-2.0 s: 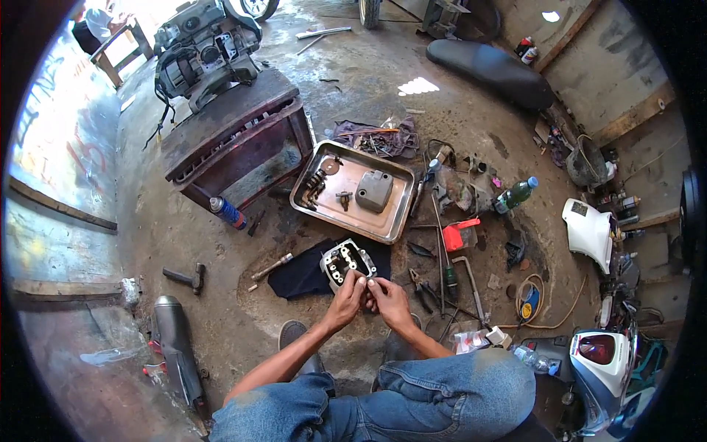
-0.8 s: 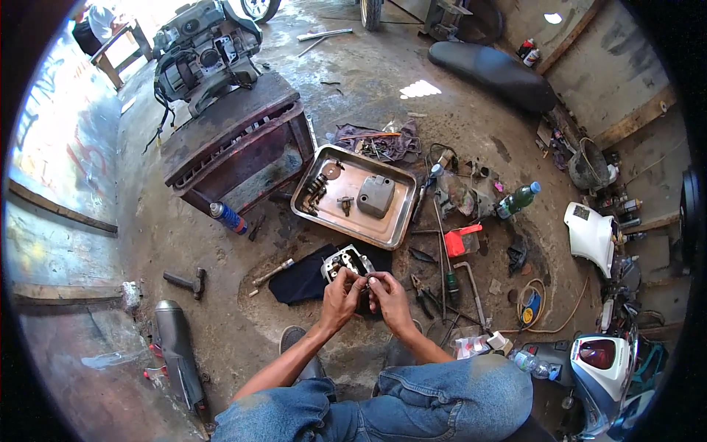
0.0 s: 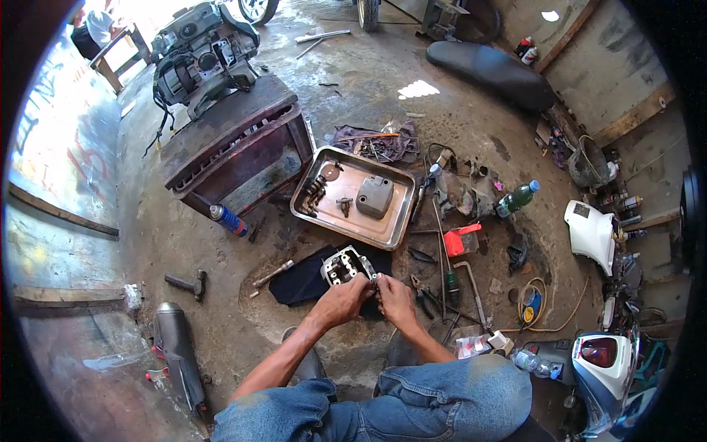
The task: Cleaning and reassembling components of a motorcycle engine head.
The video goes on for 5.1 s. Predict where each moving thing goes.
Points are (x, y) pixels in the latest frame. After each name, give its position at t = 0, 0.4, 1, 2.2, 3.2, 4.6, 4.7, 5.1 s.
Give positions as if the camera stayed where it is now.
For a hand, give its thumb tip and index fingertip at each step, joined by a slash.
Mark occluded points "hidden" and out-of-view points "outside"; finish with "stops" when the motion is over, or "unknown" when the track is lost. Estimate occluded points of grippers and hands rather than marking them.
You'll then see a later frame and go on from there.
small coiled valve spring: (373, 285) (383, 260) (380, 267) (369, 276) hidden (352, 259) stops
left hand: (368, 293)/(366, 286) (349, 263)/(347, 262) (367, 267)/(368, 258) (371, 281)/(375, 280) (378, 303)/(373, 294) (341, 256)/(352, 261) (345, 255)/(358, 257) (342, 252)/(356, 255)
right hand: (379, 275)/(375, 289) (395, 261)/(379, 254) (397, 258)/(375, 256) (379, 272)/(362, 271) (376, 286)/(366, 294) (361, 283)/(358, 267) (358, 286)/(355, 268) (361, 286)/(362, 268)

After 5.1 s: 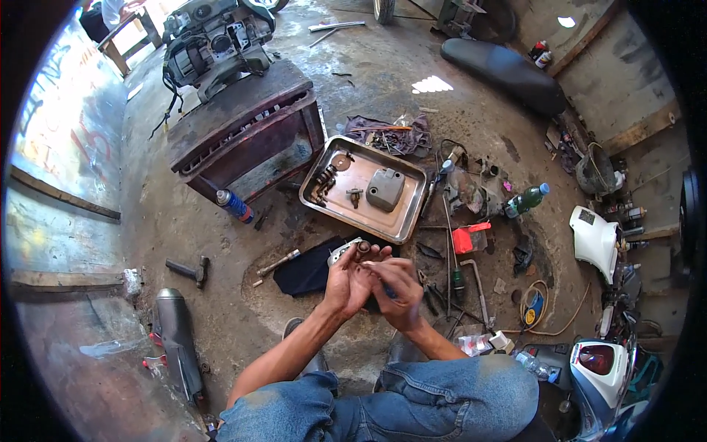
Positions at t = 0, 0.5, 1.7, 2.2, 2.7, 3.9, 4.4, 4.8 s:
silver engine cylinder head: (346, 255) (346, 255) (346, 255) (349, 252) (345, 252) (353, 258) (357, 246) (352, 239)
small coiled valve spring: (363, 248) (370, 281) hidden hidden hidden hidden hidden hidden
left hand: (351, 244)/(365, 248) (353, 274)/(371, 280) (352, 284)/(341, 294) (359, 283)/(342, 288) (361, 284)/(342, 288) (359, 281)/(340, 280) (360, 284)/(341, 283) (360, 289)/(341, 289)
right hand: (370, 280)/(372, 261) (378, 283)/(377, 269) (359, 287)/(360, 277) (383, 274)/(385, 264) (382, 268)/(382, 260) (415, 235)/(415, 226) (415, 158)/(413, 147) (397, 150)/(395, 142)

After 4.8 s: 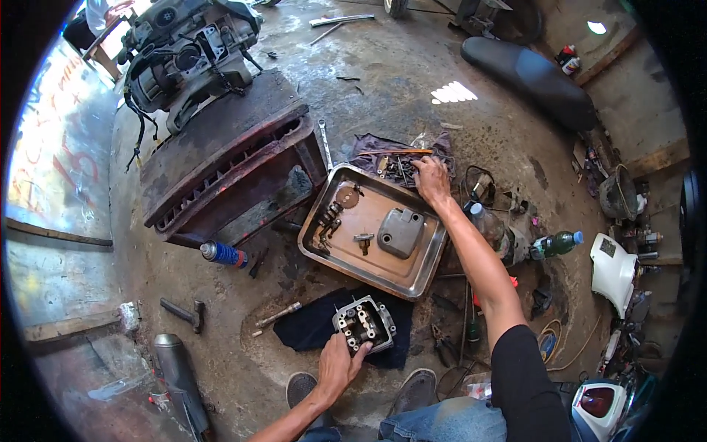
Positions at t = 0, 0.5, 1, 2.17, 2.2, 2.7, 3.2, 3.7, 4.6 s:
thin small metal pin tool: hidden hidden hidden (430, 168) (429, 172) (390, 327) (367, 341) (365, 351) (364, 357)
left hand: (370, 346)/(349, 343) (370, 348)/(348, 345) (370, 348)/(348, 344) (374, 346)/(353, 344) (373, 346)/(352, 343) (367, 345)/(349, 340) (361, 345)/(348, 345) (353, 343)/(357, 349) (349, 342)/(371, 341)
right hand: (416, 176)/(413, 165) (420, 174)/(419, 169) (412, 167)/(412, 162) (430, 169)/(426, 169) (429, 174)/(425, 173) (393, 329)/(394, 325) (372, 338)/(376, 334) (379, 352)/(380, 345) (368, 364)/(372, 356)

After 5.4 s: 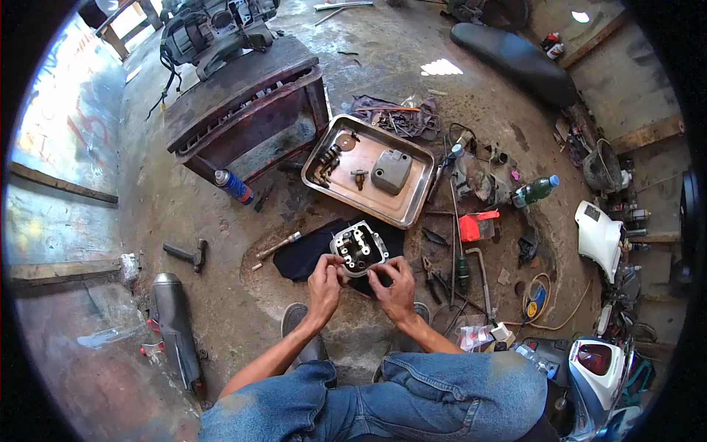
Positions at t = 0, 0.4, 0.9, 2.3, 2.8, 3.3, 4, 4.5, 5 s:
left hand: (335, 265)/(345, 262) (358, 272)/(353, 258) (360, 276)/(356, 261) (358, 273)/(355, 257) (343, 273)/(363, 282) (342, 260)/(368, 273) (339, 260)/(364, 275) (347, 268)/(363, 279) (355, 278)/(359, 281)
right hand: (371, 275)/(375, 270) (366, 269)/(370, 263) (362, 267)/(369, 260) (370, 265)/(378, 262) (359, 298)/(356, 289) (361, 288)/(362, 278) (364, 292)/(360, 284) (363, 291)/(364, 282) (364, 291)/(367, 283)

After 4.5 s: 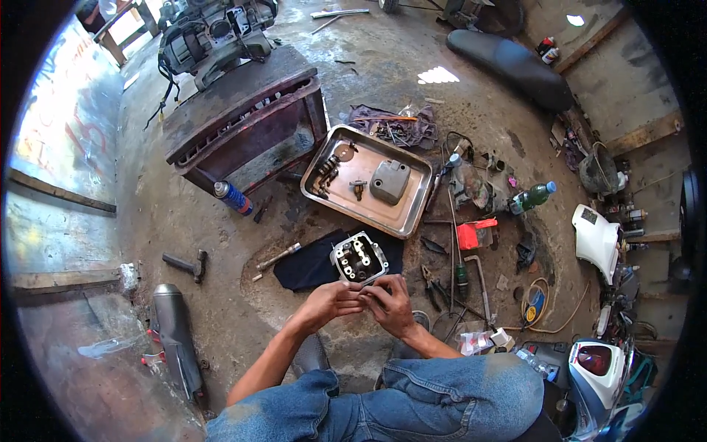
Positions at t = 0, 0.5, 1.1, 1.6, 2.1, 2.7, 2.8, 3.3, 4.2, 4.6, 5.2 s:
left hand: (345, 279)/(361, 290) (354, 289)/(357, 291) (352, 278)/(350, 266) (354, 275)/(351, 266) (353, 275)/(351, 268) (357, 278)/(345, 256) (357, 276)/(340, 252) (359, 276)/(327, 252) (361, 285)/(332, 258) stops
right hand: (362, 301)/(363, 293) (363, 301)/(366, 293) (363, 280)/(368, 276) (359, 280)/(367, 275) (362, 281)/(368, 276) (367, 278)/(379, 256) (363, 275)/(379, 251) (360, 273)/(370, 252) (360, 276)/(367, 255) (361, 282)/(366, 259) (360, 282)/(366, 259)

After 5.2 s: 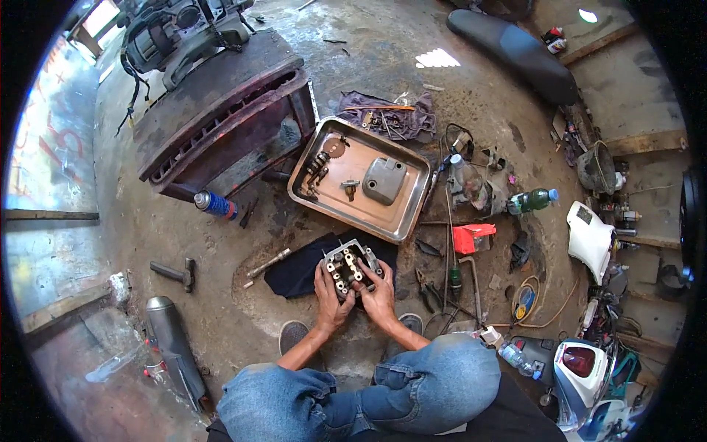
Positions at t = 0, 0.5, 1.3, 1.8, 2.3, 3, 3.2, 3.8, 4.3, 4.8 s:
right hand: (355, 285)/(361, 261) (355, 276)/(361, 255) stops

